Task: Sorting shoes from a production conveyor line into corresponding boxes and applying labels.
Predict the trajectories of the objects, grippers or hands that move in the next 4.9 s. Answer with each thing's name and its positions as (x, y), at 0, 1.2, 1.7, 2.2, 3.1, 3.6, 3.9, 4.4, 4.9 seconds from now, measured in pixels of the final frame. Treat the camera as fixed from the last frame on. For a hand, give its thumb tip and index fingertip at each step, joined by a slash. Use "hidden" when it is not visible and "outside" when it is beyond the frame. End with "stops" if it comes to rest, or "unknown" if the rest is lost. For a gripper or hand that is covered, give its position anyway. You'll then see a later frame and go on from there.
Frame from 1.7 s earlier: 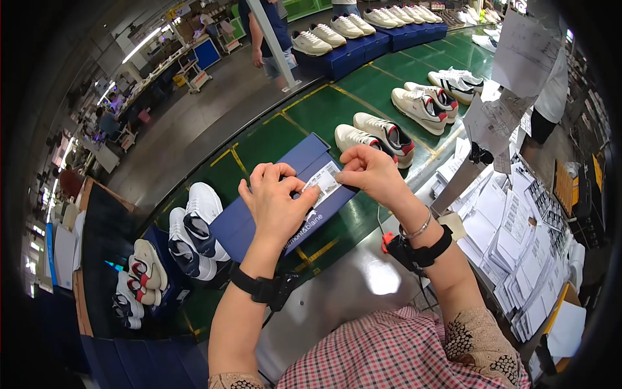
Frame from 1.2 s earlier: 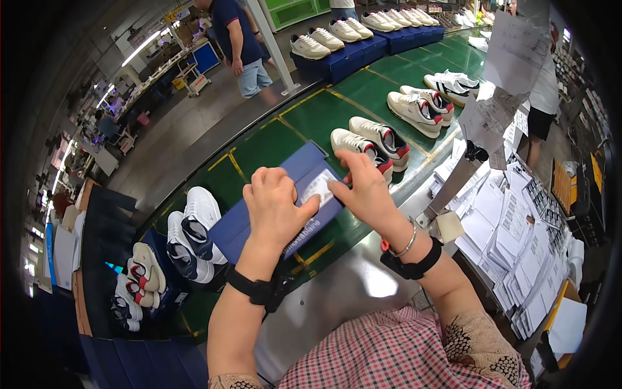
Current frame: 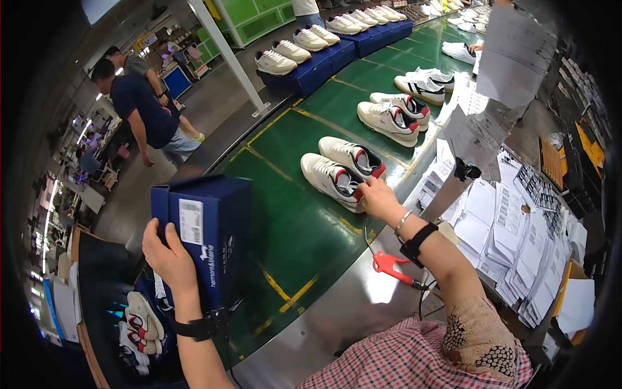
navy blue shoebox: (206, 241) (216, 250) stops
white barcode label: (191, 221) (268, 265) (268, 265) (268, 265) hidden hidden hidden hidden hidden
pair of cream sneakers with red heels: (342, 172) (211, 227) (205, 230) stops
navy blue shoebox: hidden hidden hidden outside (317, 202) (277, 176) (280, 176) (300, 162) (296, 204)
left hand: (172, 231)/(158, 224) (187, 383)/(175, 382) unknown
right hand: (359, 201)/(357, 191) (238, 232)/(227, 230) (314, 244)/(303, 231) (345, 256)/(341, 244) (346, 214)/(335, 213) (358, 142)/(358, 140) (364, 125)/(365, 116) (357, 112)/(355, 109) (335, 147)/(332, 140)

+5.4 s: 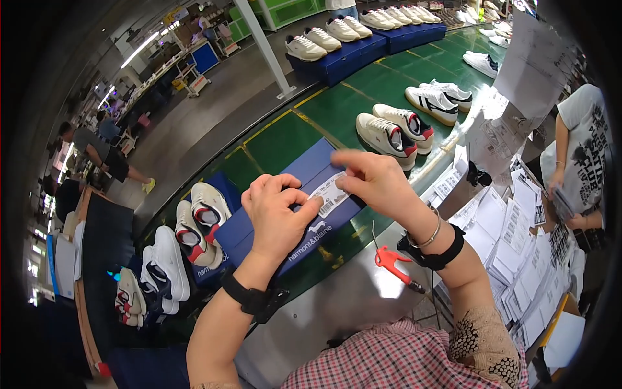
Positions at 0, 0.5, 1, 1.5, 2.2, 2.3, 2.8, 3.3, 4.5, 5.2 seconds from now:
navy blue shoebox: (292, 212) (290, 215) (282, 215) (287, 216) (285, 194) (284, 194) (266, 207) (263, 222) (256, 216) (256, 216)
white barcode label: (330, 194) (323, 199) (314, 199) (320, 203) hidden hidden hidden hidden (297, 251) hidden
cream sneaker with red heel: (385, 140) (385, 140) (385, 140) (385, 140) (379, 142) (377, 143) (367, 161) (246, 216) (246, 235) (243, 237)
cream sneaker with red heel: (404, 126) (404, 126) (404, 126) (404, 126) (402, 128) (400, 127) (384, 142) (262, 182) (259, 209) (259, 209)
small black thread snips: hidden hidden hidden hidden (420, 246) (420, 246) (420, 246) hidden (411, 238) (290, 237)
left hand: (317, 203)/(305, 204) (310, 209)/(299, 210) (303, 210)/(287, 207) (308, 220)/(286, 180) (304, 242)/(294, 221) (307, 252)/(295, 228) (293, 254)/(286, 236) (290, 265)/(279, 253) (282, 287)/(276, 280) (278, 258)/(264, 254)
right hand: (342, 183)/(338, 169) (335, 184)/(332, 167) (335, 181)/(338, 146) (344, 173)/(346, 157) (398, 157)/(401, 154) (400, 152)/(403, 150) (388, 161)/(395, 156) (279, 209)/(288, 200) (413, 241)/(414, 237) (290, 248)/(285, 236)

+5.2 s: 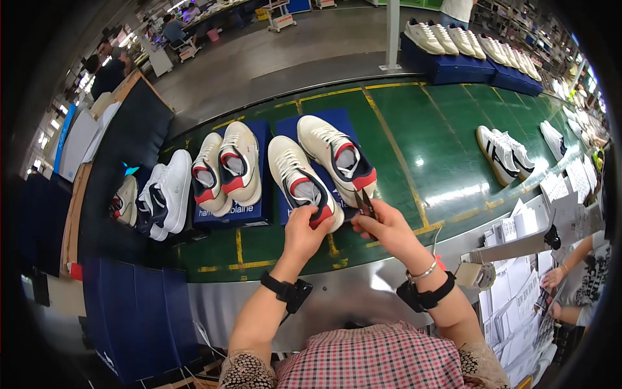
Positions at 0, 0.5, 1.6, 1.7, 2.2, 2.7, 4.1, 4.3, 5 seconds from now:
cream sneaker with red heel: (302, 182) (282, 190) (283, 192) (287, 189) (287, 170) stops
small black thread snips: (364, 205) (297, 196) (298, 195) (317, 181) (350, 158) (341, 152) stops
left hand: (332, 221)/(317, 211) (317, 239)/(304, 232) (316, 239)/(303, 231) (320, 239)/(304, 230) (313, 213)/(300, 203) stops
right hand: (360, 217)/(356, 201) (299, 199)/(308, 198) (298, 198)/(309, 197) (312, 184)/(319, 186) (356, 168)/(361, 160) (345, 154)/(351, 158) (350, 151)/(355, 154) (349, 155)/(354, 157) (347, 149)/(352, 150)

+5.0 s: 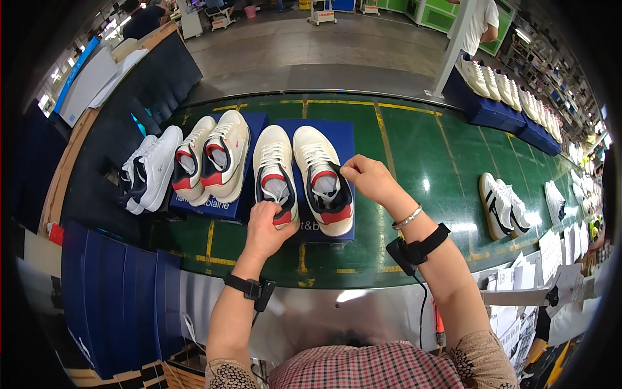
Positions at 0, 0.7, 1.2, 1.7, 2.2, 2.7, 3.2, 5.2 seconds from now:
cream sneaker with red heel: (323, 179) (323, 179) (322, 179) (335, 186) (334, 187) (334, 186) (320, 178) (218, 167)
left hand: (292, 224)/(279, 214) (293, 216)/(278, 206) (316, 178)/(314, 166) (316, 181)/(318, 171) (317, 182)/(319, 171) (319, 181)/(322, 171) (315, 168)/(317, 158) unknown
right hand: (344, 168)/(350, 169) (346, 169)/(349, 170) (345, 170)/(348, 170) (351, 176)/(348, 177) (350, 179)/(347, 177) (354, 174)/(351, 175) (398, 194)/(392, 194) (442, 265)/(448, 260)

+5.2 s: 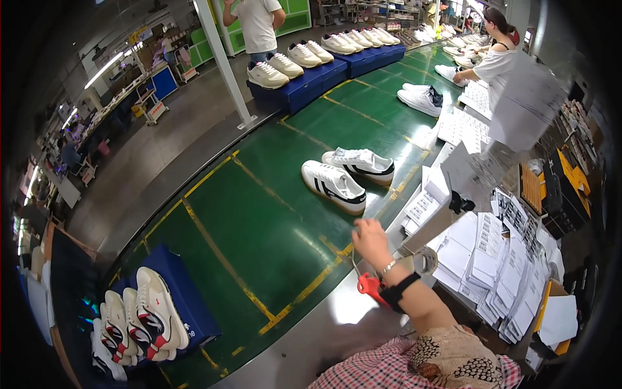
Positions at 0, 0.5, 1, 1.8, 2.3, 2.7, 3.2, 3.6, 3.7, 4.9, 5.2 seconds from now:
pair of white sneakers with black stripes: (348, 177) (347, 179) (346, 181) (344, 185) (314, 193) (326, 308) (476, 384) hidden hidden hidden hidden
right hand: (355, 233)/(358, 224) (360, 191)/(363, 189) (368, 187)/(368, 185) (363, 193)/(363, 191) (335, 199)/(337, 197) (364, 315)/(361, 307) outside outside unknown

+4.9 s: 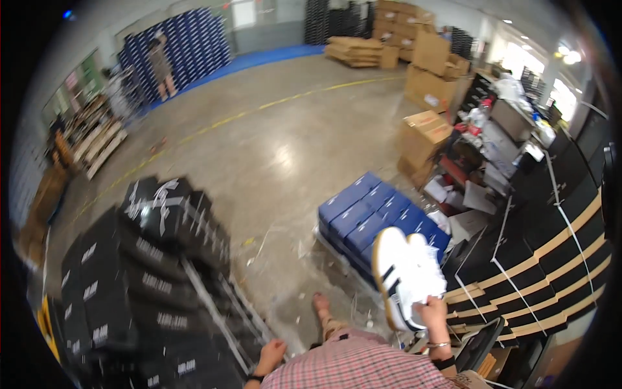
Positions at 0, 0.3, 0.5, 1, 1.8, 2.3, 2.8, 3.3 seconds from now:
pair of white sneakers with black stripes: (408, 277) (333, 205) (295, 173) (282, 129) (178, 120) (157, 114) (119, 134) (110, 137)
left hand: (283, 341)/(279, 340) (272, 263)/(269, 263) (264, 228)/(262, 229) (218, 181)/(218, 184) (195, 185)/(198, 190) (150, 162)/(152, 167) (136, 190)/(139, 194) (101, 178)/(103, 182)
right hand: (412, 306)/(416, 304) (347, 229)/(351, 228) (312, 191)/(314, 192) (292, 142)/(292, 141) (191, 107)/(193, 108) (164, 110)/(166, 111) (127, 130)/(128, 129) (116, 132)/(117, 131)

